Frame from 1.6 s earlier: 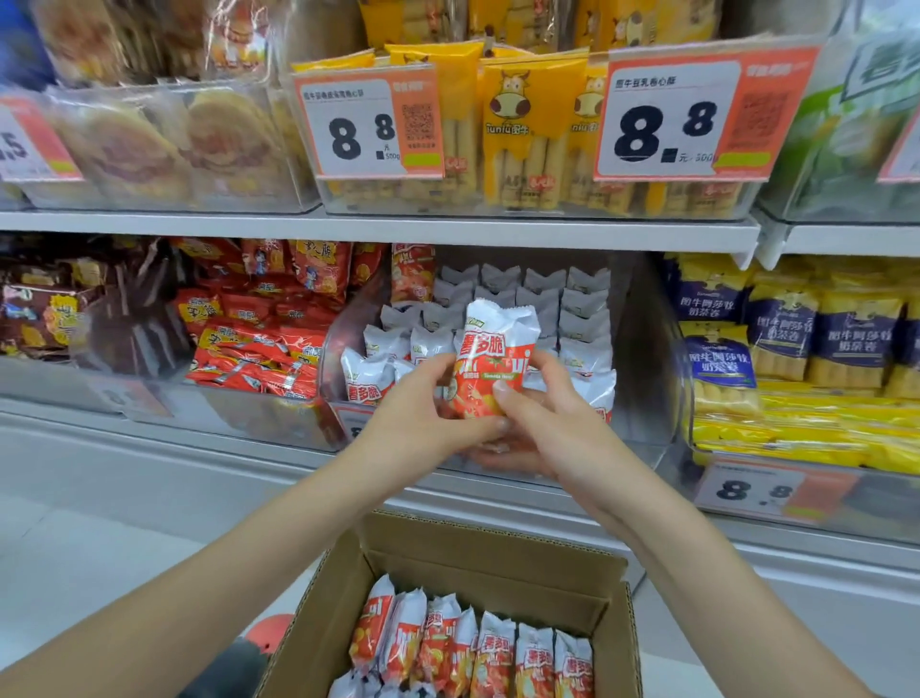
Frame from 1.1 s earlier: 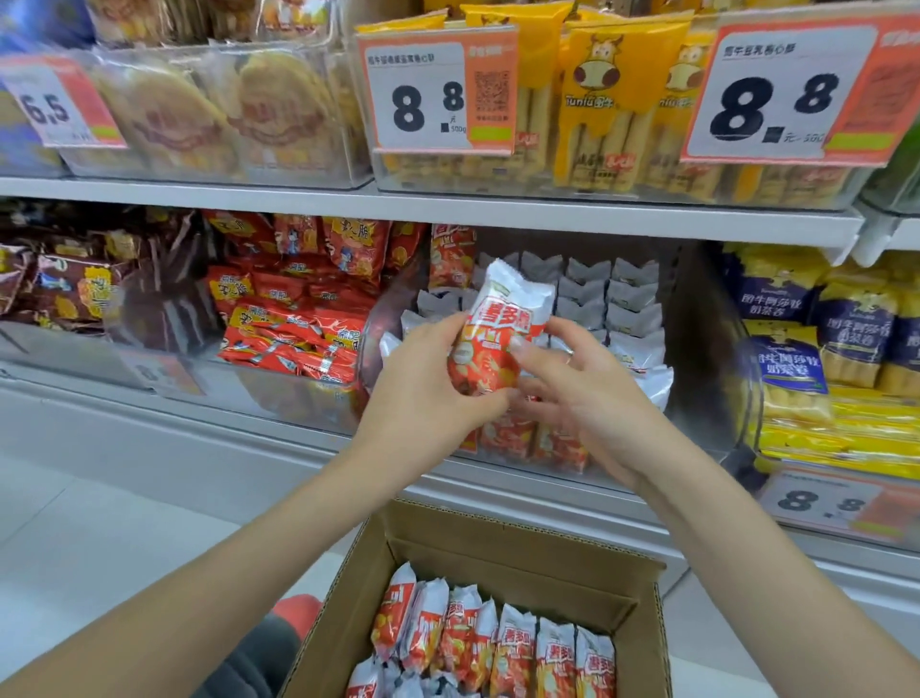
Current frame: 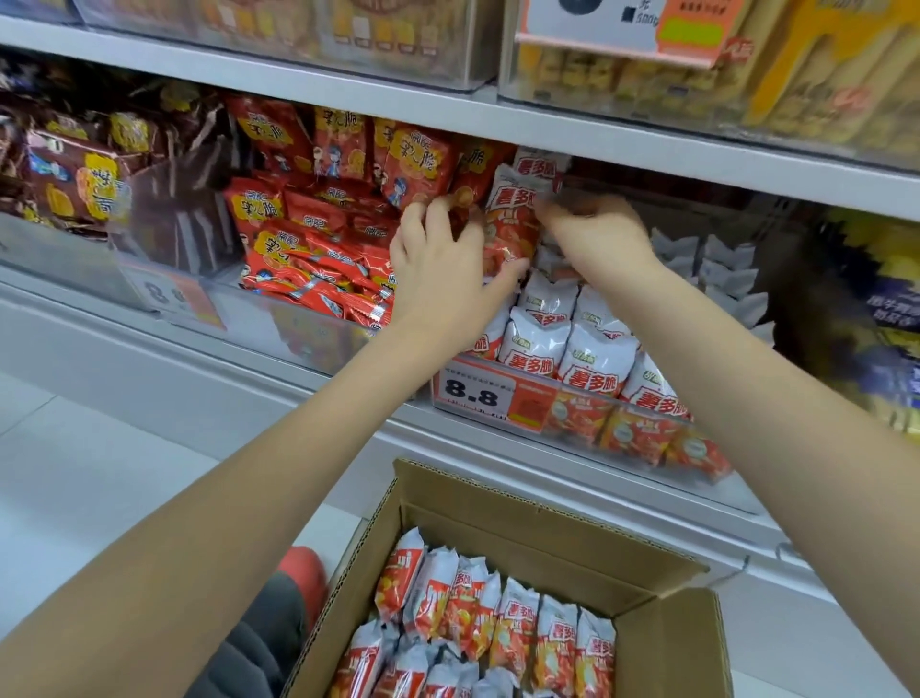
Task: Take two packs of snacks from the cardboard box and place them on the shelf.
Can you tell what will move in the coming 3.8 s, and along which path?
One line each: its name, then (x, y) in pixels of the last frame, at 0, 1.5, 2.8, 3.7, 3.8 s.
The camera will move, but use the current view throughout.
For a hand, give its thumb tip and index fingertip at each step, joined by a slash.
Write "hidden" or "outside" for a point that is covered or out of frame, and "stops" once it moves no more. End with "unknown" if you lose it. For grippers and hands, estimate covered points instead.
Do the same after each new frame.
red and white snack pack: (513, 216) (489, 246) stops
red and white snack pack: hidden outside (561, 506) (471, 266) (472, 266)
red and white snack pack: hidden outside (693, 562) (566, 232) (558, 224)
left hand: (518, 257)/(474, 220) (401, 687)/(397, 668) (595, 503)/(595, 494) (494, 234)/(477, 250) (497, 229)/(478, 246)
right hand: (534, 190)/(543, 205) (405, 682)/(439, 696) (684, 518)/(626, 510) (555, 166)/(542, 208) (548, 158)/(529, 203)

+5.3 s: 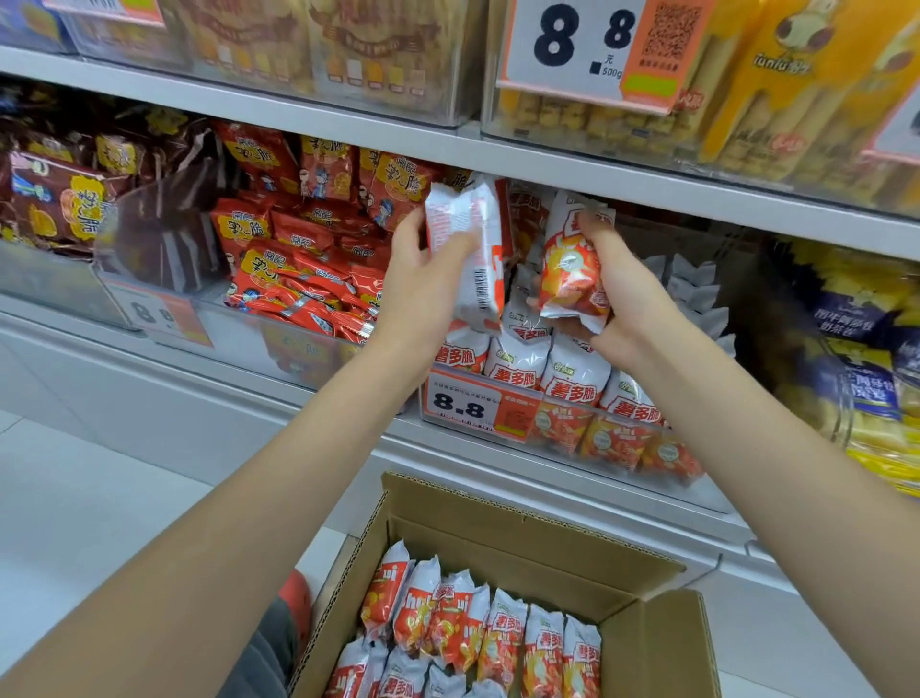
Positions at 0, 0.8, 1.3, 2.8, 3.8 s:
red and white snack pack: (472, 264) (472, 264) (472, 264) (472, 264) (542, 210)
red and white snack pack: (470, 255) (489, 271) (485, 255) (503, 206) (503, 206)
red and white snack pack: (574, 263) (556, 270) (557, 276) (474, 293) (480, 286)
left hand: (466, 235)/(452, 220) (477, 234)/(510, 259) (501, 272)/(459, 237) (444, 231)/(480, 234) (507, 295)/(490, 240)
right hand: (566, 207)/(553, 241) (574, 215)/(525, 248) (539, 283)/(558, 248) (443, 306)/(496, 281) (511, 274)/(486, 226)

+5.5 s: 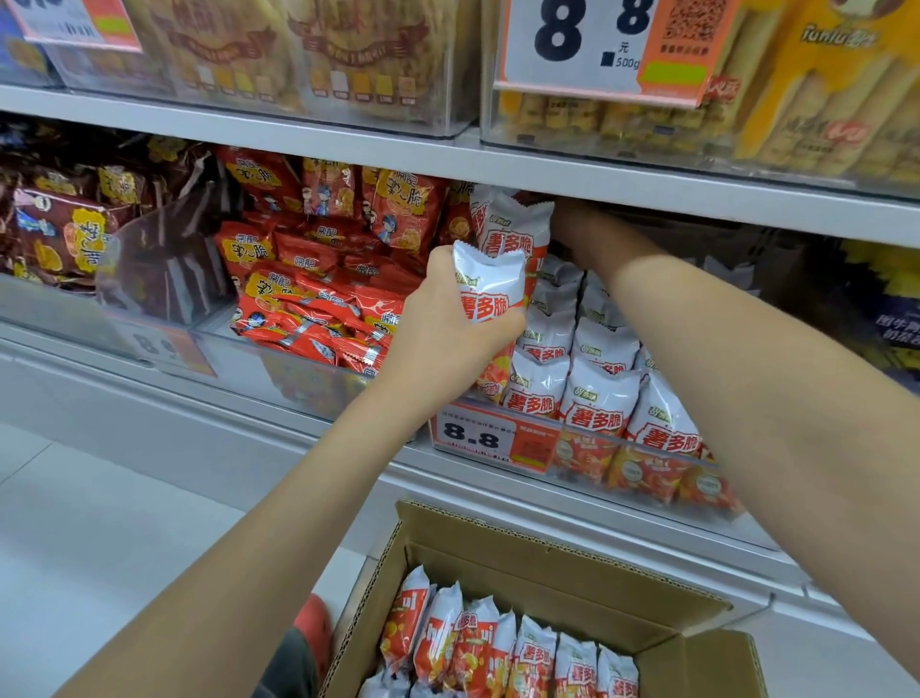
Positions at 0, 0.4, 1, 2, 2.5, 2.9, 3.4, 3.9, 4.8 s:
red and white snack pack: (513, 233) (513, 233) (513, 233) (495, 229) (494, 207) (498, 222) stops
red and white snack pack: (489, 309) (490, 306) (492, 306) (495, 306) (484, 280) (479, 301) (471, 312) stops
red and white snack pack: (438, 633) (438, 633) (438, 633) (438, 633) (438, 633) (438, 633) (438, 633) (438, 633) (449, 618)
left hand: (522, 303)/(484, 268) (521, 306)/(484, 268) (523, 304)/(485, 267) (521, 304)/(482, 279) (525, 276)/(471, 240) (517, 285)/(418, 237) (510, 395)/(505, 349) (445, 690)/(510, 645) (470, 648)/(431, 582)

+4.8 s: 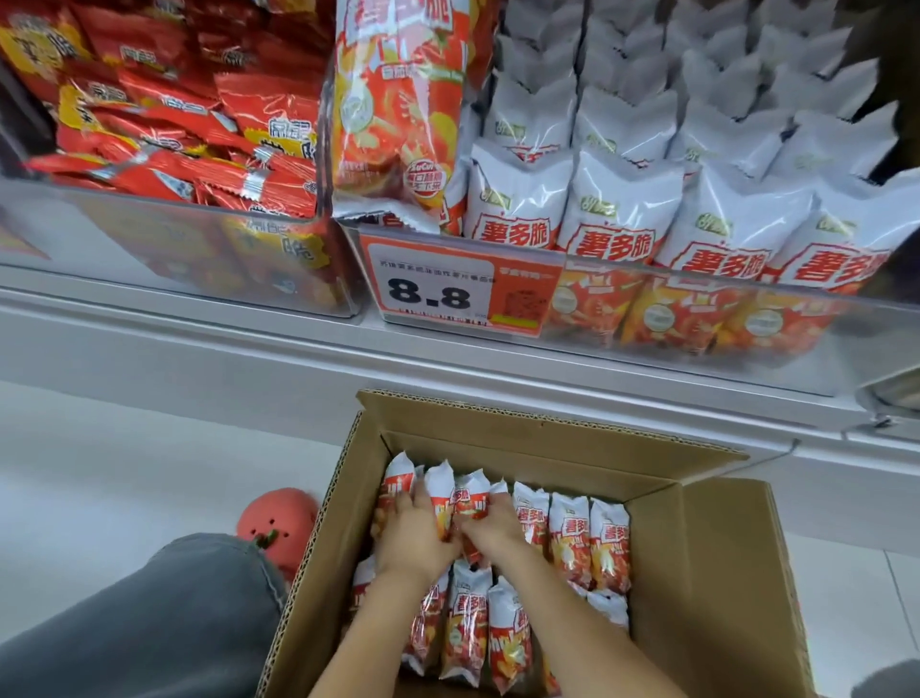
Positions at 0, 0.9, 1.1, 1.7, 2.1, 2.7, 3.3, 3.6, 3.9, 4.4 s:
red and white snack pack: (398, 108) (398, 108) (398, 108) (398, 108) (398, 108) (398, 108) (398, 108) (410, 85) (412, 99) (408, 97)
red and white snack pack: (438, 498) (501, 505) (549, 485) (426, 102) (289, 45) (320, 60) (459, 2) outside outside outside
red and white snack pack: (473, 507) (578, 540) (682, 582) outside outside outside hidden hidden hidden hidden
left hand: (463, 522)/(416, 466) (522, 533)/(514, 485) (576, 501)/(570, 463) (508, 191)/(465, 135) (312, 51)/(343, 60) (354, 81)/(356, 49) outside (397, 31)/(362, 33) (434, 197)/(361, 121) (412, 198)/(343, 157)
right hand: (450, 519)/(472, 511) (540, 512)/(526, 491) (624, 552)/(602, 464) outside/(705, 25) outside outside outside outside outside outside

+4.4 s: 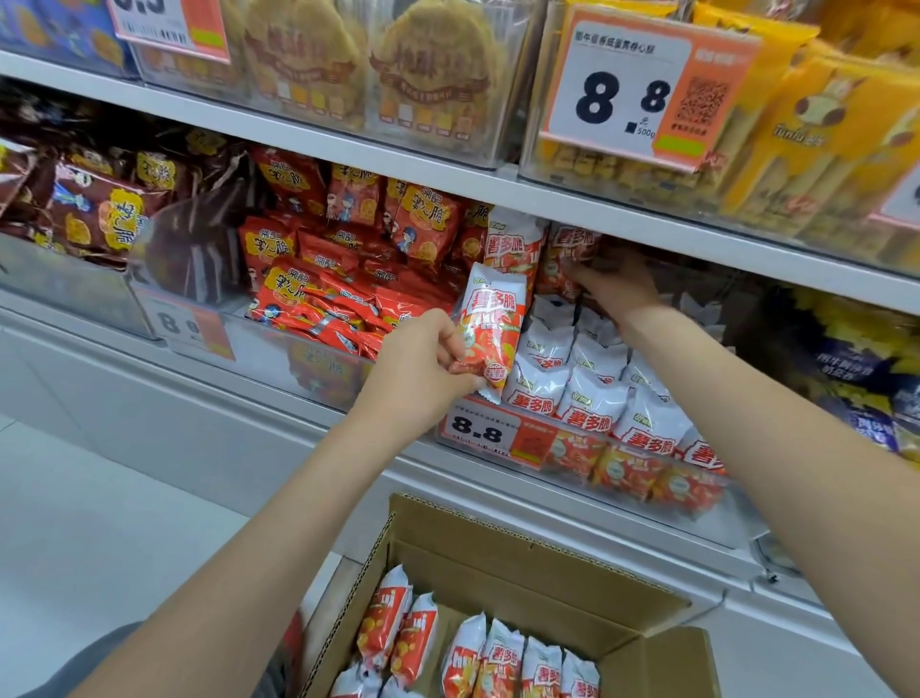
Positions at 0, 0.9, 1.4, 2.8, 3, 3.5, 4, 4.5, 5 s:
red and white snack pack: (464, 658) (464, 658) (464, 658) (502, 647) (493, 659) (570, 568) (625, 303) (580, 293) (577, 296)
red and white snack pack: (502, 661) (502, 661) (502, 661) (533, 662) (539, 662) (677, 589) (678, 314) (615, 274) (583, 239)
left hand: (485, 378)/(459, 355) (493, 669)/(498, 635) (457, 690)/(443, 637) (498, 655)/(493, 660) (516, 658)/(463, 644) (612, 558)/(589, 552) (660, 318)/(604, 286) (593, 302)/(536, 278) (597, 307)/(533, 291)
right hand: (557, 255)/(597, 247) (543, 658)/(552, 634) outside/(576, 690) (514, 661)/(530, 636) (509, 654)/(538, 627) (633, 548)/(606, 509) (663, 292)/(654, 315) (598, 249)/(606, 251) (579, 271)/(582, 266)

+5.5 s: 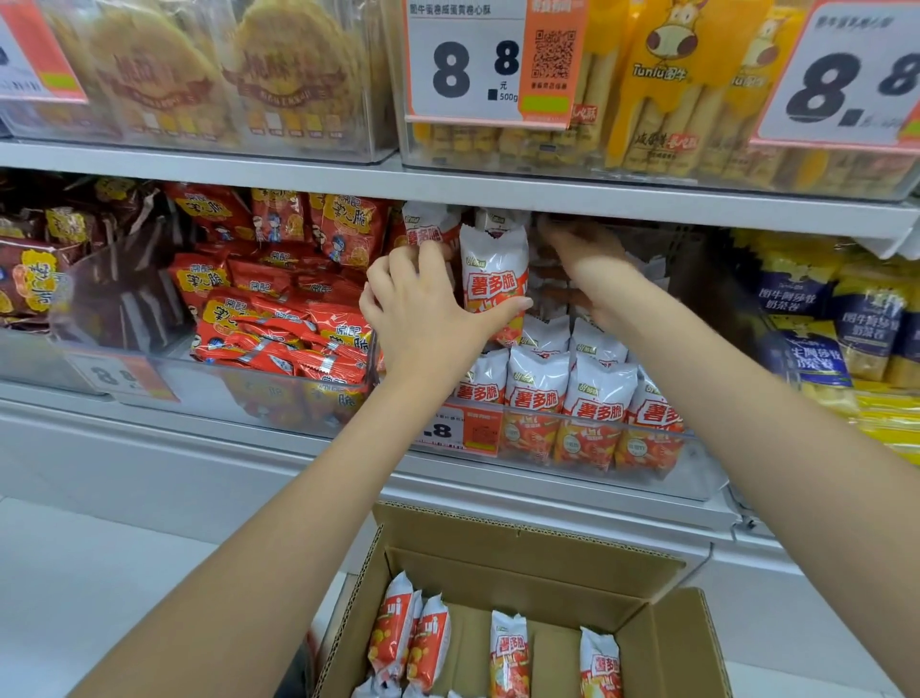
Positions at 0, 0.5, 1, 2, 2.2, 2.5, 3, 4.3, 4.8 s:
red and white snack pack: hidden (424, 309) (438, 253) (431, 264) (430, 266) (420, 264) (420, 264) hidden hidden
left hand: (524, 292)/(435, 259) (458, 330)/(389, 275) (473, 271)/(411, 230) (453, 304)/(396, 256) (451, 308)/(391, 256) (454, 303)/(372, 230) (403, 277)/(349, 234) outside outside
right hand: (531, 210)/(534, 227) (481, 288)/(517, 257) (482, 279)/(521, 257) (479, 280)/(516, 273) (478, 285)/(520, 270) (472, 290)/(522, 259) (489, 307)/(526, 277) outside/(543, 695) outside

